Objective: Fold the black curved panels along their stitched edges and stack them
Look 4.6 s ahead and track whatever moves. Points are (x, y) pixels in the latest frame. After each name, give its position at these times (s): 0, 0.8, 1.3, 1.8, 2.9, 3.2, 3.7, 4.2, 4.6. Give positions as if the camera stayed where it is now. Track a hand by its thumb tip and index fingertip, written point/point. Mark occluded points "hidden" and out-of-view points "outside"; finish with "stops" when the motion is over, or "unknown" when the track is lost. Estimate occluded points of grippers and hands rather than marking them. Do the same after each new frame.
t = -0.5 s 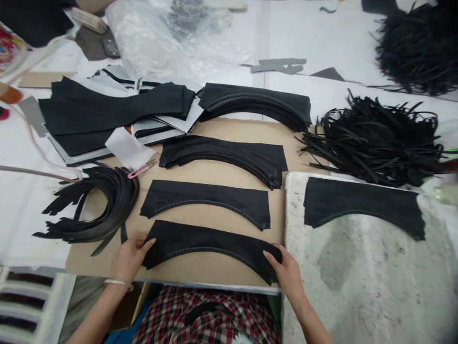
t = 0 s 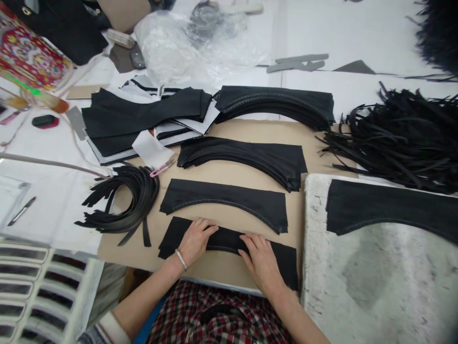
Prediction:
black curved stitched panel: hidden (209, 298) (238, 297) (281, 295) (234, 231) (232, 228) (225, 198) (230, 200) (232, 201)
left hand: (210, 232)/(220, 230) (210, 238)/(219, 232) (209, 241)/(220, 236) (244, 253)/(253, 248) (182, 227)/(179, 225) (173, 215)/(172, 216) (175, 194)/(173, 195) (172, 197)/(168, 192) (172, 195)/(167, 190)
right hand: (245, 249)/(241, 239) (256, 324)/(251, 327) unknown

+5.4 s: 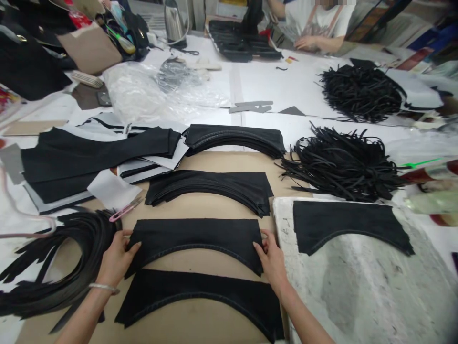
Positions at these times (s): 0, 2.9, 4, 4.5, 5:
black curved stitched panel: (200, 286) (196, 241) (206, 239) (198, 241) (198, 240)

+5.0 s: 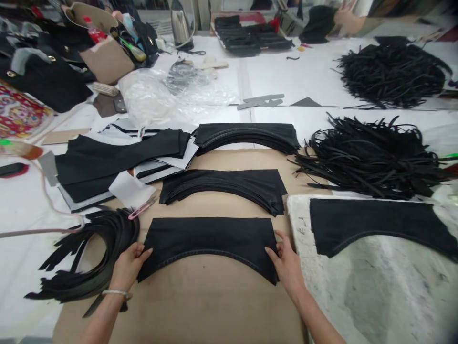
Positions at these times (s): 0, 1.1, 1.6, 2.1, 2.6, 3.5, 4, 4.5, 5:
black curved stitched panel: (210, 238) (208, 238) (202, 235) (321, 249) (366, 230) (375, 232) (328, 224) (354, 229) (361, 232)
right hand: (271, 247)/(275, 232) (271, 239)/(274, 236) (274, 239)/(273, 237) outside outside unknown

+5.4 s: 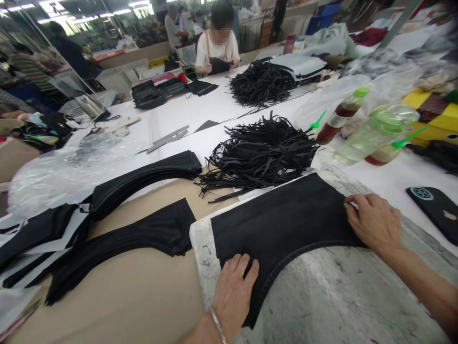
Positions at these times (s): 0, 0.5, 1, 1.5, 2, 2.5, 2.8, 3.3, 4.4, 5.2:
black curved stitched panel: hidden hidden hidden hidden hidden (108, 243) (102, 245) (93, 247) hidden outside
left hand: (243, 278)/(258, 262) (245, 281)/(255, 264) (209, 259)/(226, 246) (204, 258)/(223, 246) (161, 244)/(162, 237) (154, 244)/(154, 239) (151, 245)/(154, 234) (154, 236)/(158, 241) unknown
right hand: (346, 203)/(348, 202) (317, 223)/(314, 218) (248, 261)/(237, 250) (234, 270)/(222, 256) (203, 306)/(188, 299) (170, 297)/(161, 298) (170, 270)/(165, 268) (162, 253)/(159, 249) (144, 252)/(152, 238) (162, 295)/(169, 276)

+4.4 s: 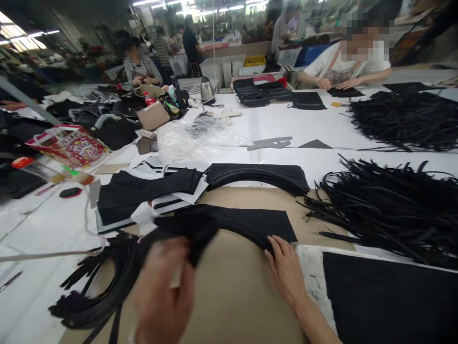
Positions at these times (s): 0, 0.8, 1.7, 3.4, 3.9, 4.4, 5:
black curved stitched panel: hidden (219, 309) (213, 297) (213, 297) (213, 297) hidden hidden
black curved stitched panel: (240, 220) (240, 220) (226, 216) (208, 313) (213, 310) (206, 303) (218, 308)
right hand: (269, 251)/(269, 239) (284, 303)/(282, 285) (263, 202)/(261, 203) outside outside outside/(289, 331) outside/(292, 329)

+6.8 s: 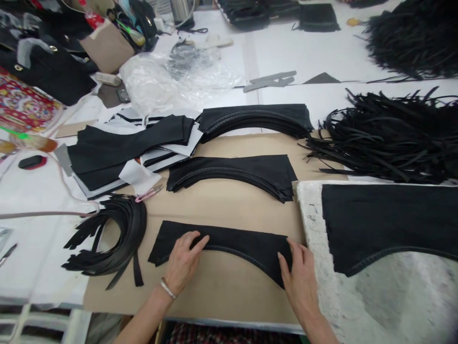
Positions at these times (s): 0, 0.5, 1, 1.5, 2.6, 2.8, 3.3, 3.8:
black curved stitched panel: (225, 240) (226, 236) (223, 234) (216, 235) (231, 240) (226, 241) (221, 241) (221, 241)
left hand: (193, 248)/(207, 237) (197, 244)/(211, 237) (218, 258)/(231, 247) (235, 260)/(247, 250) (169, 255)/(175, 244) (169, 263)/(173, 251) (166, 243)/(167, 233) (175, 231)/(178, 230)
right hand: (283, 254)/(287, 240) (252, 250)/(245, 240) (242, 224)/(238, 218) (243, 223)/(238, 219) unknown

